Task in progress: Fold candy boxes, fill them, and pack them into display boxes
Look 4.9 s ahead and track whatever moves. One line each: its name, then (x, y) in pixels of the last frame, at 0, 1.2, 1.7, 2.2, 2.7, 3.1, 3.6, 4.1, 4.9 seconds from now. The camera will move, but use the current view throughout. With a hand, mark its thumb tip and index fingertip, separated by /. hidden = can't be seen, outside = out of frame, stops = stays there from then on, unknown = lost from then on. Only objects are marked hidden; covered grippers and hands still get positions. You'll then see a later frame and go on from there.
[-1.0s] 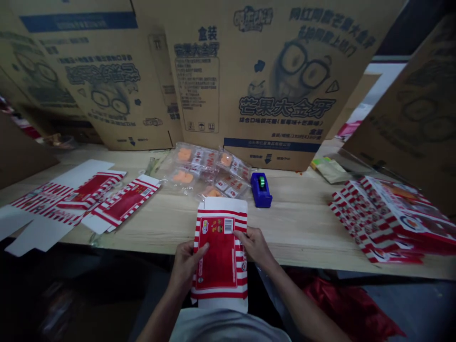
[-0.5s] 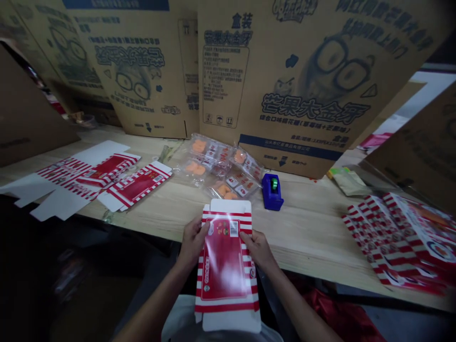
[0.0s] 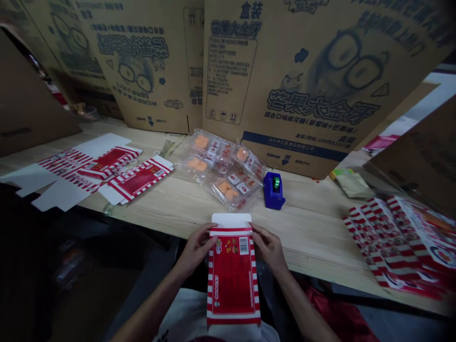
red and white striped candy box: (233, 275) (232, 283) (231, 281) (231, 276) (200, 259) (201, 270) (187, 255) (191, 224) (190, 227)
clear candy tray packet: (233, 188) (233, 188) (233, 188) (233, 188) (233, 188) (233, 188) (233, 188) (229, 185) (245, 200)
left hand: (217, 235)/(219, 225) (224, 234)/(221, 239) (223, 236)/(225, 234) (224, 235)/(222, 231) (218, 215)/(215, 214) (230, 228)/(228, 227) (193, 210)/(195, 208) (178, 235)/(171, 201) (182, 250)/(196, 209)
right hand: (250, 233)/(248, 225) (251, 236)/(253, 240) (267, 215)/(266, 210) (279, 191)/(276, 195) (277, 207)/(274, 212) (228, 236)/(239, 237) (222, 215)/(222, 215) (236, 189)/(228, 189) (249, 187)/(240, 169)

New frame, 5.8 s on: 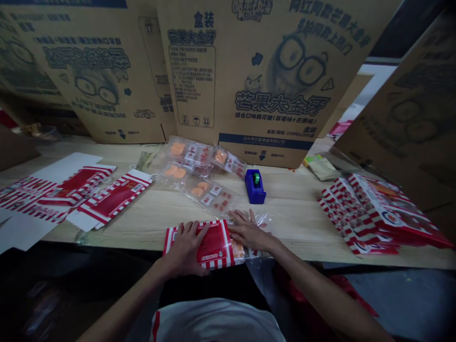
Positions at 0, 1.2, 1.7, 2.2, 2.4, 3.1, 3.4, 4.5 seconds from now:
red and white striped candy box: (202, 245) (222, 276) (221, 289) (219, 294) (218, 290) (215, 291) (217, 291) (221, 288)
left hand: (204, 272)/(208, 226) (207, 256)/(201, 227) (208, 246)/(200, 247) (204, 250)/(206, 255) (201, 249)/(202, 248) (198, 253)/(200, 250) (202, 247)/(203, 248) (211, 247)/(206, 245)
right hand: (232, 233)/(224, 227) (238, 247)/(239, 228) (234, 240)/(236, 232) (233, 245)/(228, 248) (226, 246)/(227, 242) (226, 247)/(224, 245) (240, 227)/(238, 228) (263, 200)/(263, 205)

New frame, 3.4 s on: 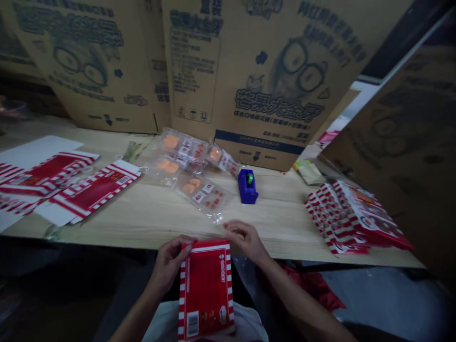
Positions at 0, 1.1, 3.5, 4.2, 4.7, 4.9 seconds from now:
red and white striped candy box: (207, 289) (211, 285) (375, 204) (366, 204) stops
red and white striped candy box: (93, 192) (93, 192) hidden (199, 215) (211, 236) (210, 249)
right hand: (233, 225)/(231, 226) (255, 200)/(256, 204) (402, 242)/(406, 220) (218, 241)/(211, 215) (227, 223)/(226, 227) (225, 231)/(223, 234)

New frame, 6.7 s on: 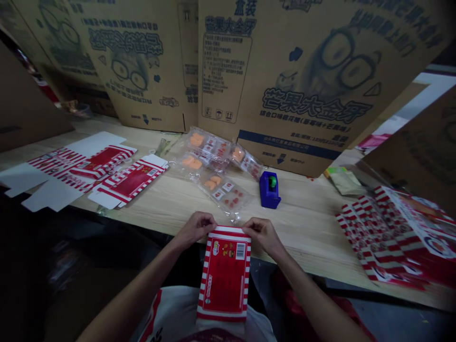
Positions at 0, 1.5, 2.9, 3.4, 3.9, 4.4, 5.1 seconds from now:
red and white striped candy box: (225, 275) (192, 260) (190, 223) (198, 217) (205, 223) (211, 226) (228, 278)
clear candy tray packet: (222, 191) (222, 191) (227, 182) (258, 236) (245, 229) hidden hidden
left hand: (219, 225)/(216, 230) (220, 216)/(218, 217) (177, 243)/(184, 203) (196, 235)/(207, 199) (207, 248)/(214, 208) (223, 245)/(221, 207) (219, 241)/(222, 235)
right hand: (241, 228)/(244, 231) (253, 213)/(253, 220) (232, 181)/(225, 177) (257, 212)/(250, 201) (254, 212)/(249, 207) (238, 232)/(247, 220) (246, 242)/(244, 241)

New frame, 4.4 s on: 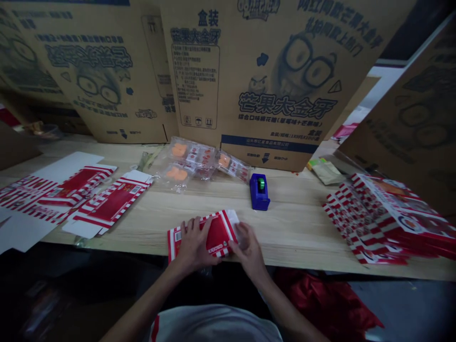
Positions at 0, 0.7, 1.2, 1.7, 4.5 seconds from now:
red and white striped candy box: (203, 238) (226, 292) (224, 298) (222, 293) (225, 294)
left hand: (218, 257)/(211, 217) (212, 254)/(215, 247) (211, 252)/(211, 246) (208, 248)/(208, 248) (219, 246)/(218, 247)
right hand: (230, 241)/(239, 226) (240, 249)/(238, 248) (237, 249)/(233, 249) (231, 243)/(234, 245) (264, 207)/(263, 215)

